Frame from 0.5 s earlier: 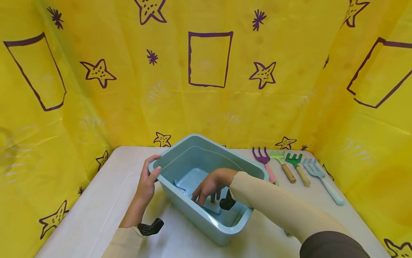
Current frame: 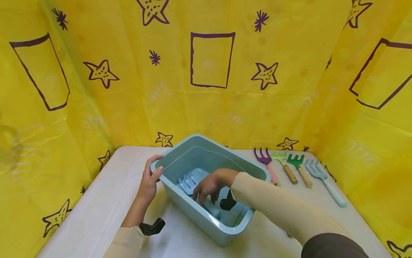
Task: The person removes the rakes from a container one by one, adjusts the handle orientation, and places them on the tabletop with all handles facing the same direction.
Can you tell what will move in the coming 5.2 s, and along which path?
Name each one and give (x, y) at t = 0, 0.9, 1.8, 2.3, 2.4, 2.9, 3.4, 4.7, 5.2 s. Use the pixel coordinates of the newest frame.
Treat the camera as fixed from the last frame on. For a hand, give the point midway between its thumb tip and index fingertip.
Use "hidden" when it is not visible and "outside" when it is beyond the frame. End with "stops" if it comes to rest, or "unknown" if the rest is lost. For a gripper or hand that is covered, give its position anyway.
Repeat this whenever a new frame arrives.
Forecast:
light blue plastic hand rake: (198, 196) (202, 184) (200, 179) (202, 168) (205, 164) (221, 156) (245, 145) (301, 188) (314, 202)
right hand: (194, 205) (198, 188) (198, 184) (202, 176) (205, 173) (221, 165) (244, 154) (302, 193) (316, 208)

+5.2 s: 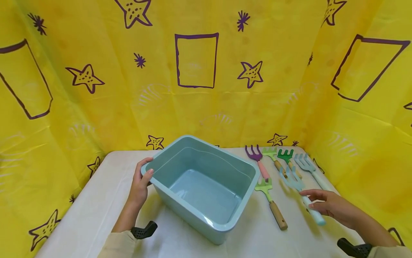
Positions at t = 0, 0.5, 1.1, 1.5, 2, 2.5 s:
light blue plastic hand rake: (303, 195) (312, 203) (317, 205) (319, 202) (326, 204) hidden
right hand: (304, 200) (315, 213) (320, 213) (326, 211) (334, 214) unknown

